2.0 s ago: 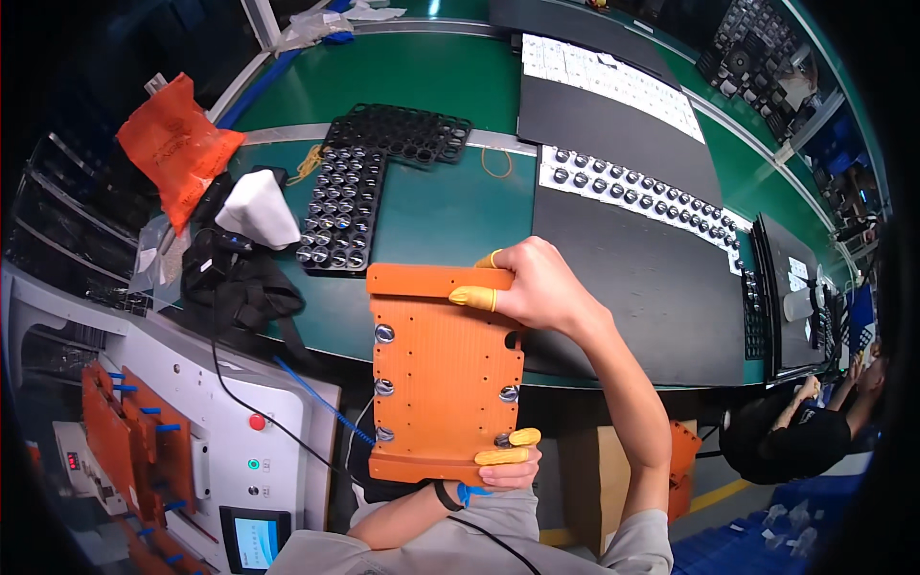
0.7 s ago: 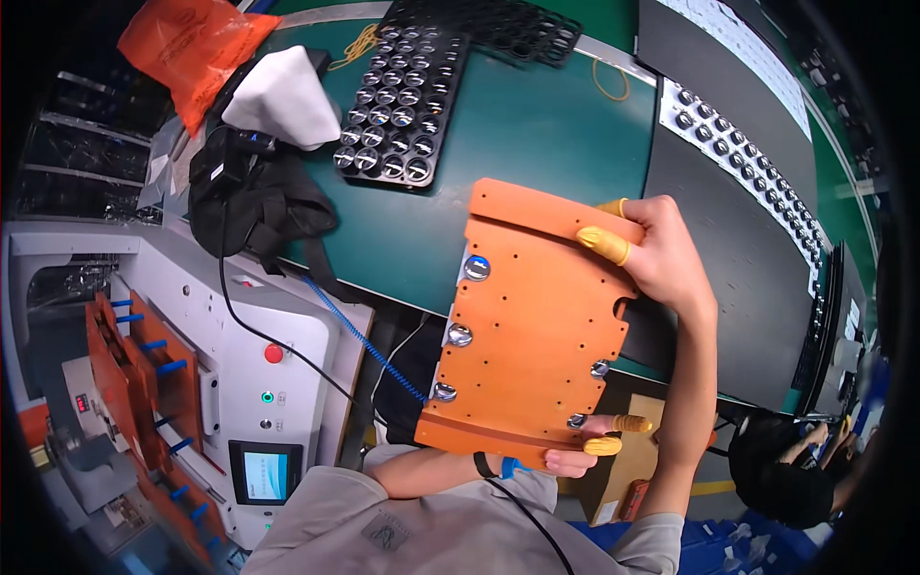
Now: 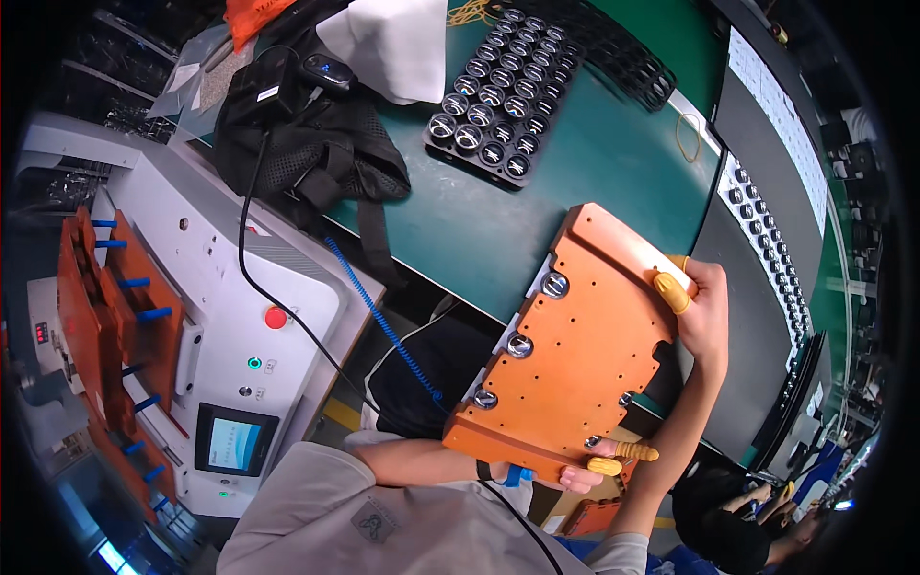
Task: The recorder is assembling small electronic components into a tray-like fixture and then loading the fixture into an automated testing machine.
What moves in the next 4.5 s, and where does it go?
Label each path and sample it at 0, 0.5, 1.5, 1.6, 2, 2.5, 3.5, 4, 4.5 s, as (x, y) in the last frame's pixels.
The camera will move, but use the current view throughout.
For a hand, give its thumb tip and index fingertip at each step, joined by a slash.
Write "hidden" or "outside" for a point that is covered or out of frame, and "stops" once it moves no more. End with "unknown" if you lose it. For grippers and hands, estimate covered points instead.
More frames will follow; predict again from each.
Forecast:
orange fixture plate: (572, 349) (571, 349) (645, 399) (661, 400) (637, 497) (632, 495) (184, 493) (121, 496) (104, 448)
left hand: (599, 424)/(589, 452) (601, 418)/(593, 451) (583, 431)/(603, 449) (568, 396)/(591, 415) (537, 478)/(562, 460) (489, 547)/(536, 499) (212, 554)/(192, 526) (157, 543)/(139, 523) (119, 495)/(115, 480)
right hand: (649, 274)/(653, 269) (649, 281)/(655, 277) (702, 409)/(697, 368) (670, 488)/(659, 468) (753, 419)/(744, 383) (740, 382)/(722, 365) outside/(298, 473) (294, 520)/(274, 490) (297, 470)/(285, 450)

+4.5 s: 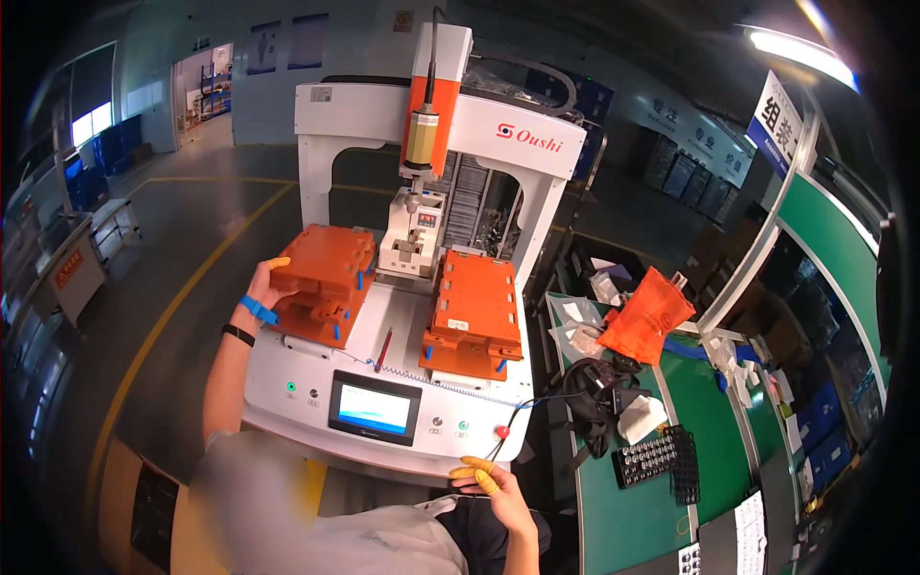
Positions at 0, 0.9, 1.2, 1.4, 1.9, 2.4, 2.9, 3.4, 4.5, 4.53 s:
left hand: (279, 258)/(290, 257) (254, 247)/(265, 248) (254, 248)/(259, 241) (254, 252)/(260, 245) (268, 249)/(258, 249) (309, 287)/(303, 268) (309, 291)/(308, 278) stops
right hand: (477, 470)/(463, 460) (503, 467)/(487, 461) (500, 467)/(484, 462) (496, 470)/(480, 464) (496, 470)/(477, 466) (492, 475)/(474, 472) (471, 482)/(460, 478) (438, 490)/(432, 478) (384, 348)/(393, 350) (386, 347)/(394, 348)

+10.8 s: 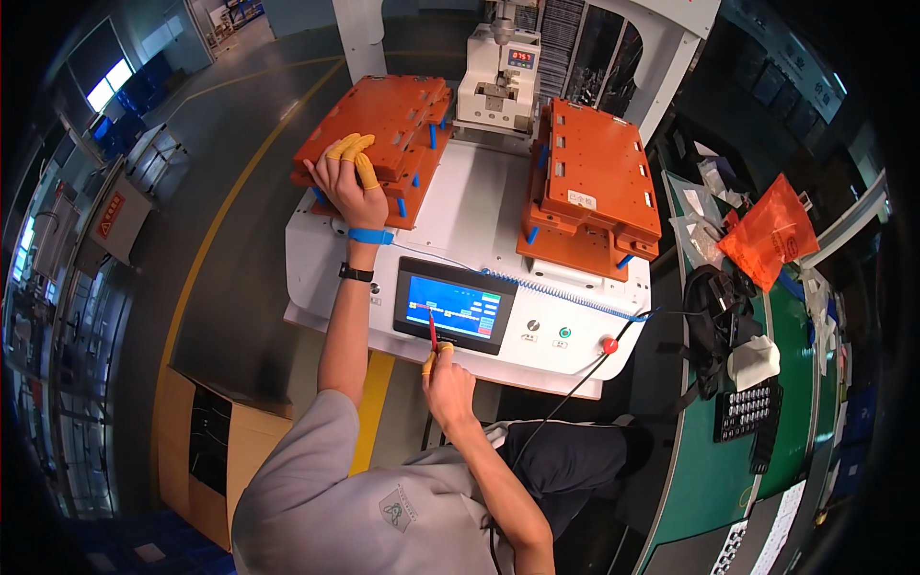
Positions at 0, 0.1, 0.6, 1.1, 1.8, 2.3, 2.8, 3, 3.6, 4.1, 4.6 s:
red stylus pen: (433, 332) (433, 332) (436, 332) (436, 333) (439, 335) (442, 335) (441, 336) (428, 338) (417, 332) stops

